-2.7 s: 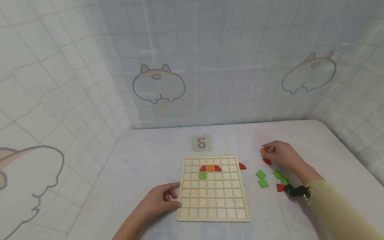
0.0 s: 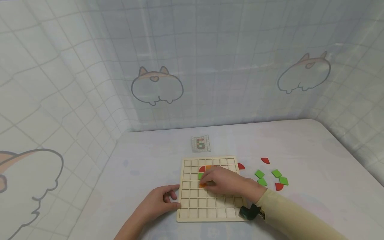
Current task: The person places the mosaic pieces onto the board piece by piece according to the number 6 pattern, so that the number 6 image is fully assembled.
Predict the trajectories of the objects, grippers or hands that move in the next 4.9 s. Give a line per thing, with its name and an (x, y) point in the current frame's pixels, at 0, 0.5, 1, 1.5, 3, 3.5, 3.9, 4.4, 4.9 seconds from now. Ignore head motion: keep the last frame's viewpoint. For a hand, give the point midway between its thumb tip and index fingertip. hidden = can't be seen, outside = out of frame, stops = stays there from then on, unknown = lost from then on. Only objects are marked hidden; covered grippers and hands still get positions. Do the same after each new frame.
green square tile: (277, 173) (277, 173) (277, 173) (277, 173) (277, 171) (275, 172) (274, 172) (255, 171) (224, 176)
right hand: (197, 189) (197, 191) (199, 190) (211, 179) (269, 174) (271, 176) (270, 176) (251, 176) (220, 180)

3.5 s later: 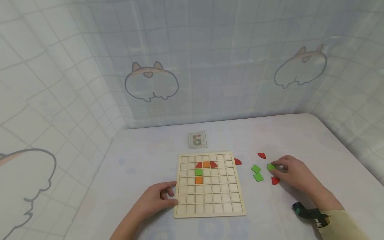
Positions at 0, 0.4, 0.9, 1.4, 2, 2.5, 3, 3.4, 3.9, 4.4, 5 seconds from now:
green square tile: (271, 167) (270, 167) (251, 167) (220, 172) (210, 178) (208, 179) stops
right hand: (267, 171) (266, 171) (247, 172) (216, 176) (205, 181) (202, 182) (202, 184) (201, 185) (205, 181) (222, 176) (242, 170)

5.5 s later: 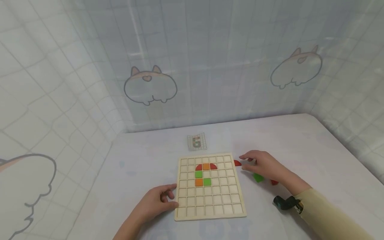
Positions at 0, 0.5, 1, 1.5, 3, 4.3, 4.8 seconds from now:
red quarter-circle tile: (237, 163) (236, 162) (239, 161) (240, 163) (235, 166) (215, 181) (215, 182)
right hand: (237, 165) (230, 163) (233, 163) (235, 165) (230, 169) (210, 183) (209, 185)

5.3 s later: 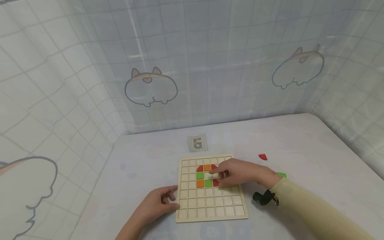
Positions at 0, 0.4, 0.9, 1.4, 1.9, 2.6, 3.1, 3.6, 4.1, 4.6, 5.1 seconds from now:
green square tile: hidden hidden (257, 170) (257, 170) (257, 170) (255, 171) (240, 177) (229, 184) (220, 190) (219, 192) (217, 191)
right hand: (210, 182) (228, 169) (249, 169) (254, 170) (253, 173) (251, 173) (237, 179) (224, 188) (214, 192) (214, 196) (212, 198)

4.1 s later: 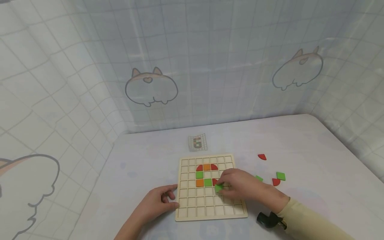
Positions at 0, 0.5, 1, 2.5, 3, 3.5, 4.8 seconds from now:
red quarter-circle tile: (276, 182) (276, 182) (276, 182) (276, 182) (275, 181) (275, 182) (261, 182)
right hand: (213, 192) (213, 195) (211, 197) (266, 182) (269, 187) (269, 187) (256, 187)

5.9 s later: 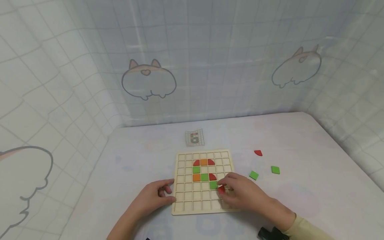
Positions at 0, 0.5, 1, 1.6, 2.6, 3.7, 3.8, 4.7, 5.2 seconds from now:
red quarter-circle tile: (221, 190) (216, 193) stops
green square tile: (275, 170) (275, 170) (275, 170) (275, 170) (275, 170) (276, 169) (275, 169) (272, 169) (255, 168)
right hand: (214, 193) (210, 198) (208, 201) (210, 198) (258, 170) (272, 172) (272, 172) (269, 173) (252, 172)

